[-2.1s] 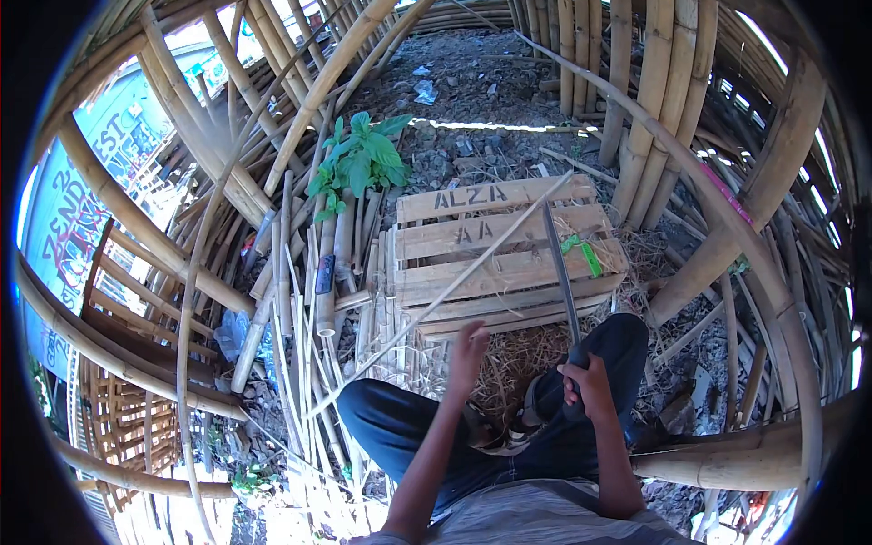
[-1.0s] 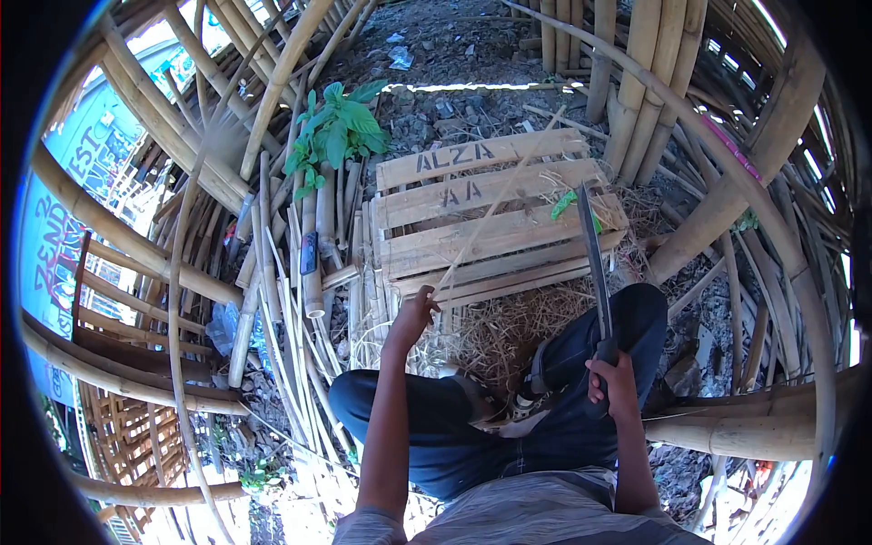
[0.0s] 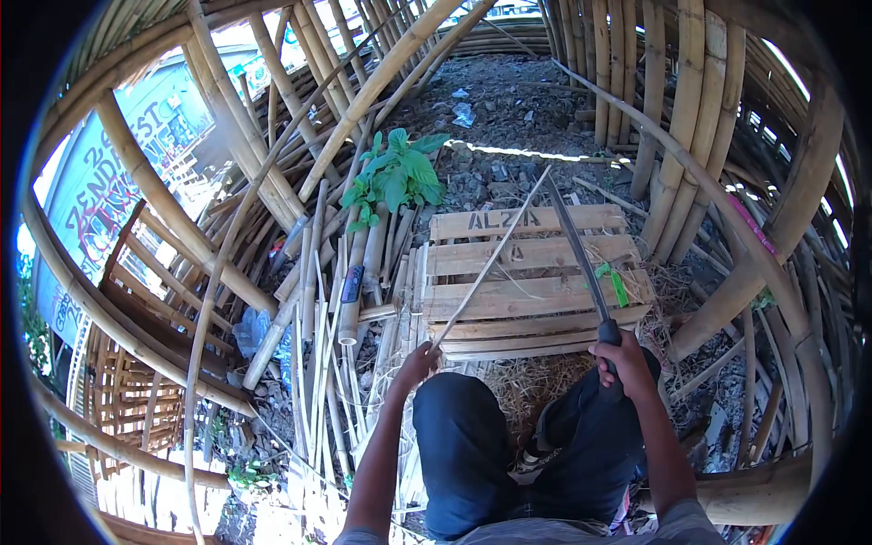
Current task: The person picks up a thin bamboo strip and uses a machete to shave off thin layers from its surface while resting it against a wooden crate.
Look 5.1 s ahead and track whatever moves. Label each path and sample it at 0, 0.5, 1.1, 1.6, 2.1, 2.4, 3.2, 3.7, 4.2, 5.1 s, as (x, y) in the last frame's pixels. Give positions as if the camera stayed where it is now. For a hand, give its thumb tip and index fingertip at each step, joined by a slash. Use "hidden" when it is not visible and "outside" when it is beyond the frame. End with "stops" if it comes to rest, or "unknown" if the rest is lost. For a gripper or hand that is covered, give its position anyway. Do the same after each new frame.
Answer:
thin bamboo strip: (461, 308) (459, 301) (505, 328) (509, 333) (506, 333) (495, 334) (515, 347) (501, 350) (505, 339) (501, 327)
machete with black handle: (586, 270) (503, 277) (481, 328) (472, 352) (471, 337) (459, 343) (533, 264) (458, 367) (467, 337) (493, 285)
left hand: (440, 350)/(439, 356) (436, 338)/(430, 349) (480, 388)/(487, 399) (491, 375)/(494, 388) (492, 367)/(495, 381) (483, 367)/(485, 381) (489, 397)/(489, 410) (487, 386)/(487, 404) (488, 379)/(486, 398) (489, 364)/(492, 379)
right hand: (593, 347)/(602, 350) (549, 337)/(557, 328) (533, 376)/(541, 364) (529, 392)/(541, 381) (533, 380)/(541, 369) (523, 386)/(533, 374) (568, 322)/(574, 320) (528, 400)/(537, 388) (539, 379)/(546, 368) (559, 337)/(566, 330)

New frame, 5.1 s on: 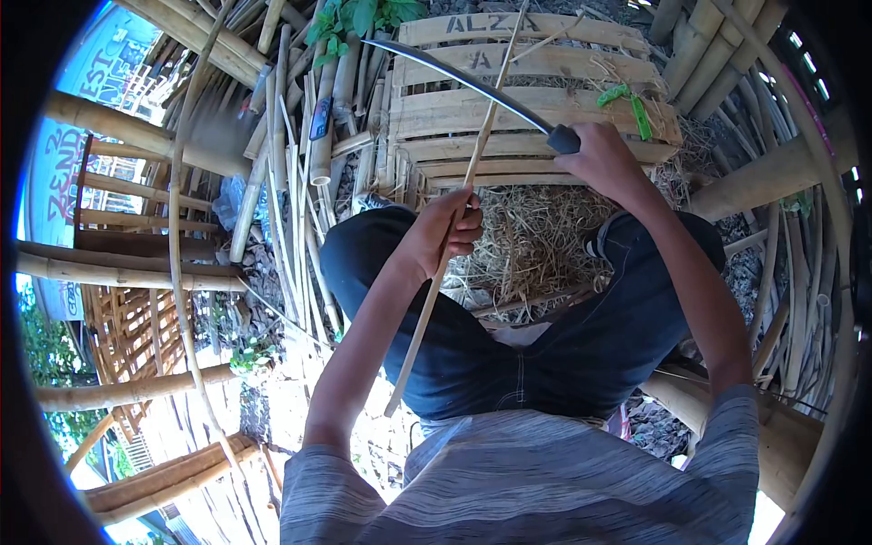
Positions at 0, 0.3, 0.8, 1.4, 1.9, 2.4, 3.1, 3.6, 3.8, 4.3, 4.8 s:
thin bamboo strip: (482, 136) (482, 121) (482, 123) (488, 127) (489, 101) (489, 104) (489, 108) (485, 94) (489, 98) (488, 115) (488, 116)
machete with black handle: (473, 84) (473, 69) (482, 111) (442, 145) (439, 108) (445, 99) (442, 116) (435, 95) (437, 103) (430, 119) (429, 122)
left hand: (468, 187)/(473, 207) (462, 179)/(473, 197) (464, 172)/(476, 179) (471, 160)/(477, 175) (476, 133)/(478, 146) unknown
right hand: (564, 158)/(574, 150) (565, 133)/(576, 128) (562, 156)/(571, 151) (534, 189)/(543, 178) (534, 160)/(543, 151) (532, 156)/(541, 148) (534, 162)/(538, 152) (528, 150)/(534, 140) (531, 154)/(538, 144) (527, 171)/(531, 159) (526, 172)/(533, 160)

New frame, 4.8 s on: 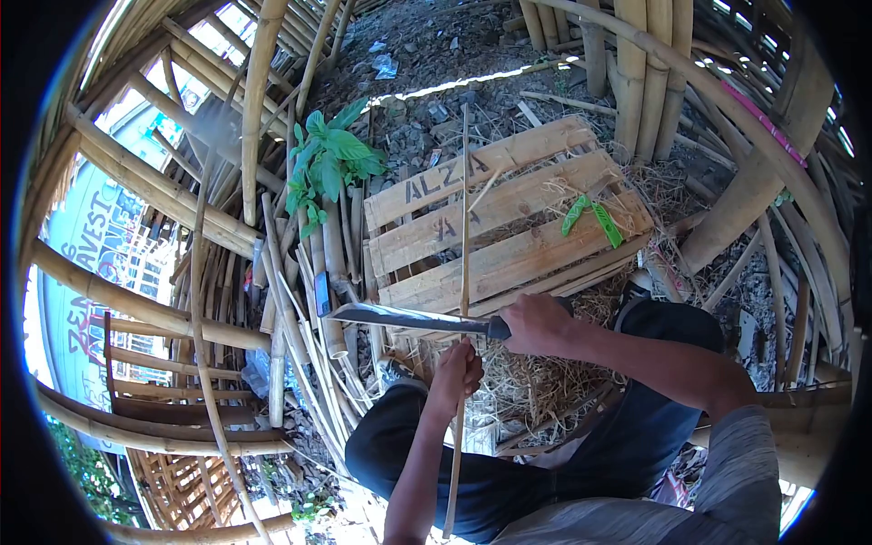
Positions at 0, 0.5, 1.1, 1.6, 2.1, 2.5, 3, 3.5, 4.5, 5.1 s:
thin bamboo strip: (465, 300) (471, 289) (465, 286) (470, 295) (465, 292) (469, 285) (465, 288) (482, 277) (484, 283) (486, 287)
machete with black handle: (416, 319) (428, 302) (423, 296) (426, 312) (425, 309) (430, 293) (440, 313) (474, 292) (473, 335) (483, 276)
left hand: (467, 338)/(468, 358) (469, 340)/(473, 361) (464, 336)/(466, 358) (474, 345)/(472, 360) (470, 347)/(472, 362) (471, 342)/(475, 362) (467, 340)/(469, 358) (491, 433)/(487, 435) (491, 426)/(496, 444) (488, 426)/(495, 446)
right hand: (513, 338)/(517, 321) (519, 325)/(523, 312) (517, 324)/(519, 308) (518, 327)/(522, 315) (518, 324)/(521, 310) (518, 315)/(521, 301) (533, 321)/(535, 308) (552, 317)/(558, 308) (565, 332)/(563, 316) (569, 298)/(568, 287)

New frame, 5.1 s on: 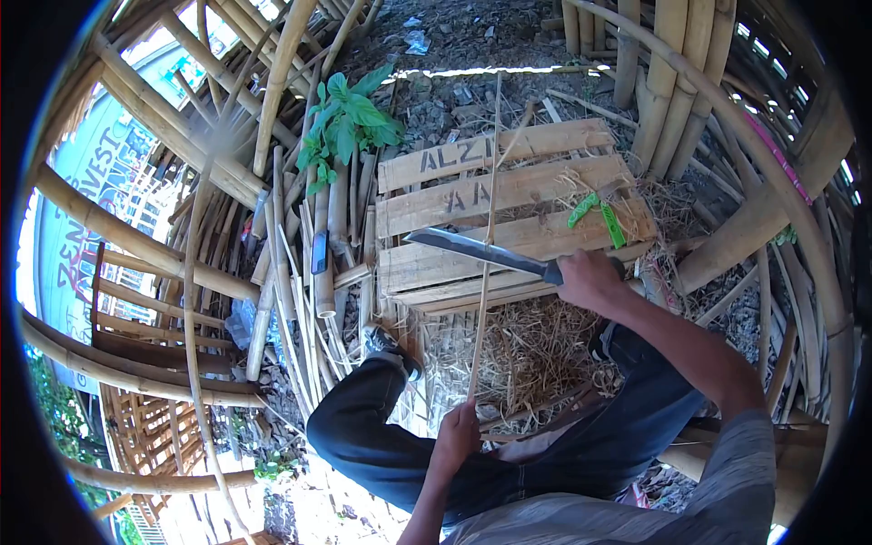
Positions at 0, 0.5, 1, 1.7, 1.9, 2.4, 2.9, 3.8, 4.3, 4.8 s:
thin bamboo strip: (488, 263) (481, 245) (478, 252) (473, 259) (473, 252) (468, 266) (463, 265) (471, 260) (465, 262) (464, 263)
machete with black handle: (486, 252) (484, 259) (476, 268) (471, 295) (480, 267) (478, 284) (453, 348) (477, 278) (463, 294) (450, 341)
left hand: (469, 401)/(472, 422) (457, 419)/(461, 440) (456, 427)/(459, 448) (462, 427)/(468, 444) (455, 429)/(460, 445) (451, 440)/(454, 456) (450, 438)/(457, 458) (450, 442)/(454, 466) (451, 432)/(454, 456) (447, 440)/(452, 461)
right hand: (566, 287)/(566, 276) (563, 293)/(564, 280) (559, 305)/(560, 294) (557, 314)/(558, 301) (562, 290)/(565, 278) (559, 308)/(558, 296) (547, 329)/(548, 319) (562, 281)/(564, 279) (555, 299)/(554, 289) (544, 328)/(542, 316)

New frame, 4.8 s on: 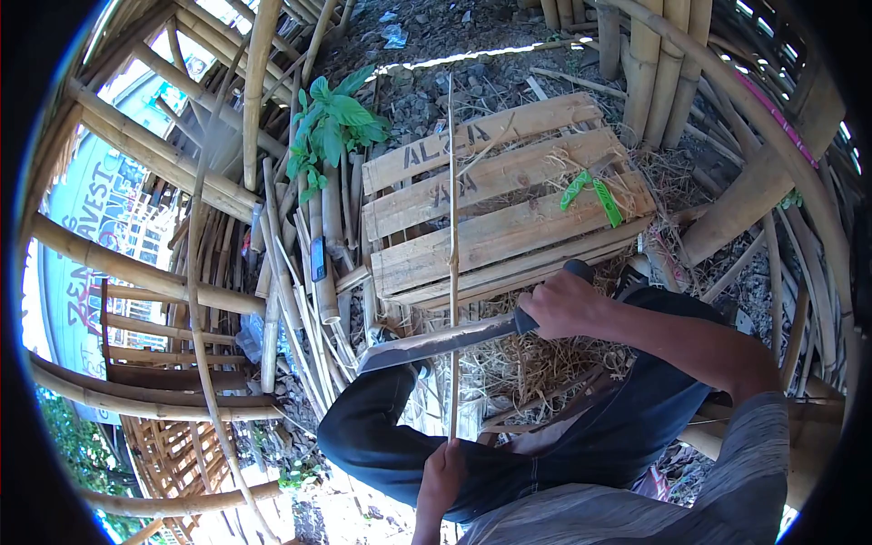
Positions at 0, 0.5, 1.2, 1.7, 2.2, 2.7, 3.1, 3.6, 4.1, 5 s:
machete with black handle: (447, 341) (469, 254) (467, 248) (445, 299) (441, 328) (468, 236) (464, 247) (464, 247) (454, 236) (464, 247)
left hand: (453, 440)/(460, 461) (440, 438)/(440, 461) (457, 439)/(454, 461) (441, 434)/(442, 459) (442, 439)/(444, 463) (439, 437)/(434, 461) (430, 447)/(427, 468) (437, 447)/(436, 468) (445, 432)/(446, 458) (437, 458)/(435, 480)
right hand: (543, 319)/(540, 307) (558, 275)/(559, 265) (558, 242)/(561, 237) (546, 295)/(543, 281) (543, 310)/(539, 296) (554, 263)/(556, 249) (554, 292)/(554, 273) (556, 271)/(557, 256) (550, 241)/(546, 227) (552, 266)/(551, 248)

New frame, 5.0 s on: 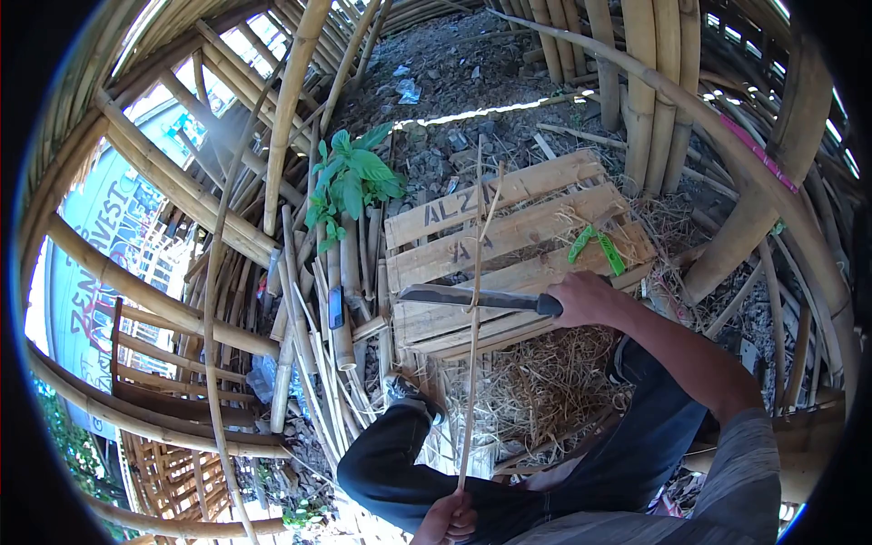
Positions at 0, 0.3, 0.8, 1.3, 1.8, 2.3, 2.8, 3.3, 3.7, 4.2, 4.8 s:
thin bamboo strip: (476, 309) (476, 324) (482, 321) (478, 323) (479, 308) (467, 318) (487, 318) (487, 319) (490, 316) (478, 332) (479, 328)
machete with black handle: (482, 298) (480, 310) (484, 310) (479, 313) (479, 288) (464, 365) (487, 303) (488, 303) (485, 298) (473, 353) (475, 350)
left hand: (455, 493)/(453, 513) (445, 503)/(446, 517) (464, 498)/(467, 515) (470, 498)/(468, 515) (486, 480)/(481, 500) (461, 485)/(457, 506) (463, 504)/(468, 519) (472, 506)/(474, 525) (483, 497)/(486, 518) (464, 490)/(470, 508) (486, 412)/(476, 411)
right hand: (562, 314)/(561, 298) (571, 330)/(562, 310) (566, 339)/(566, 327) (562, 323)/(562, 314) (562, 296)/(560, 282) (545, 356)/(551, 339) (574, 312)/(575, 298) (566, 319)/(572, 306) (568, 300)/(568, 290) (555, 353)/(558, 337) (556, 354)/(560, 341)

